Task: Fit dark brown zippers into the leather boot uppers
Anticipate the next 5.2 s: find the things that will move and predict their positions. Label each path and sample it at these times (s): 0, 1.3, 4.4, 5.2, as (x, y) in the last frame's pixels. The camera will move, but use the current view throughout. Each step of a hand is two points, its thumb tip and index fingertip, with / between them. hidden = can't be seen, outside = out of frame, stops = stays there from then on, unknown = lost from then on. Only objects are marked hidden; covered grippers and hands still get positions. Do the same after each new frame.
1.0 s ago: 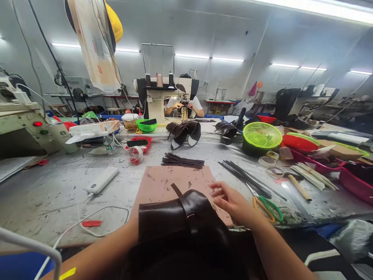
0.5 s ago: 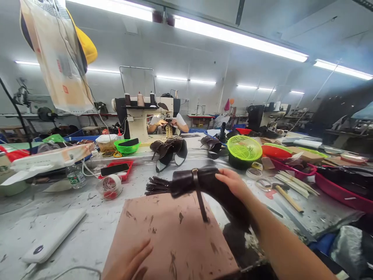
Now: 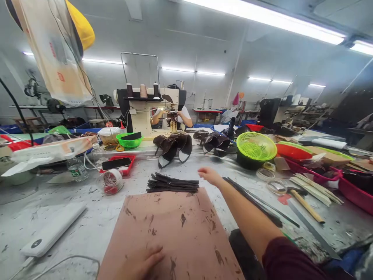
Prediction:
dark brown zipper: hidden (200, 264) outside (184, 273)
left hand: (154, 263)/(168, 249) (173, 263)/(172, 268) unknown
right hand: (199, 171)/(197, 169) outside/(187, 268) outside outside

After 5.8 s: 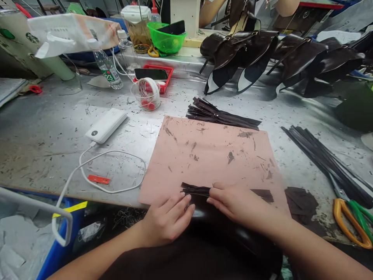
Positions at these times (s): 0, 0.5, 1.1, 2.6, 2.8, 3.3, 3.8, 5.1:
dark brown zipper: (226, 193) (225, 192) (219, 190) (220, 186) (221, 186) (222, 185) (220, 184) (212, 183)
dark brown leather boot upper: (227, 233) (226, 231) (231, 225) (228, 216) (228, 215) (234, 217) (231, 214) (228, 212)
orange and green scissors: (350, 215) (350, 215) (350, 215) (350, 215) (350, 215) (350, 215) (347, 218) (327, 264)
left hand: (187, 214)/(194, 208) (197, 230)/(195, 200) (207, 231)/(205, 198) (242, 248)/(239, 206) (258, 253)/(241, 205) (247, 196)/(258, 189) (245, 196)/(252, 190) (243, 196)/(251, 190)
right hand: (210, 199)/(215, 206) (212, 194)/(219, 204) (227, 193)/(239, 202) (253, 192)/(257, 193) (256, 191)/(259, 192) (269, 207)/(254, 198) (340, 227)/(349, 203) (322, 237)/(287, 229)

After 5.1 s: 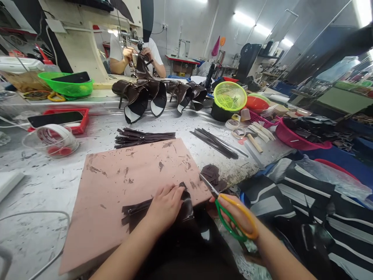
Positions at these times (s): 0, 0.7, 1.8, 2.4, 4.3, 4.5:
dark brown zipper: (153, 202) (153, 203) (150, 229) (149, 233) hidden (163, 202)
dark brown leather boot upper: (174, 219) (178, 213) (181, 240) (183, 241) (167, 192) (164, 189)
orange and green scissors: (227, 210) (234, 176) (229, 171) stops
left hand: (180, 198)/(183, 189) (177, 195)/(176, 186) (179, 205)/(184, 204) (181, 209)/(184, 209) (135, 226)/(136, 229) (139, 216)/(137, 223)
right hand: (217, 195)/(211, 203) (234, 178)/(235, 170) (188, 200)/(183, 204) (189, 204)/(183, 206) unknown

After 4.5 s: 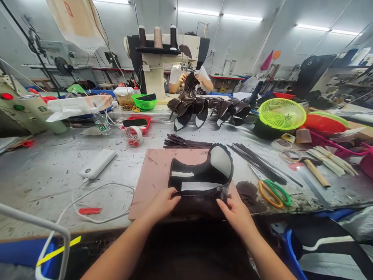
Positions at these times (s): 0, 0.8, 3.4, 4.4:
dark brown leather boot upper: (200, 183) (205, 180) (209, 198) (210, 193)
left hand: (179, 196)/(176, 201) (184, 175)/(189, 172) (196, 230)/(191, 214) (204, 232)/(202, 208)

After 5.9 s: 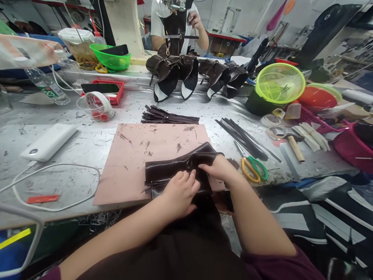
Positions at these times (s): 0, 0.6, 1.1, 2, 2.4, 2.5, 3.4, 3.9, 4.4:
thin marking pen: hidden hidden hidden hidden hidden (267, 144) (181, 180) stops
left hand: (196, 207)/(195, 183) (200, 204)/(199, 180) (199, 202)/(199, 180) (179, 210)/(184, 192) (174, 212)/(180, 194) (174, 214)/(180, 195) (175, 220)/(178, 195) stops
right hand: (200, 164)/(198, 161) (203, 162)/(199, 156) (205, 164)/(203, 158) (209, 146)/(209, 147) unknown

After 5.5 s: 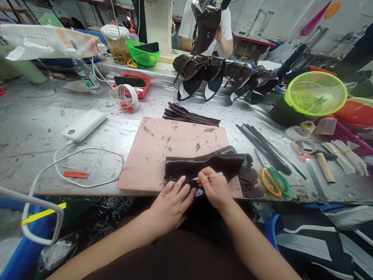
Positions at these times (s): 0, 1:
dark brown leather boot upper: (205, 167) (200, 177)
thin marking pen: (208, 176) (247, 171)
left hand: (188, 215)/(194, 190) (174, 180)/(170, 177)
right hand: (200, 173)/(199, 179) (225, 178)/(220, 174)

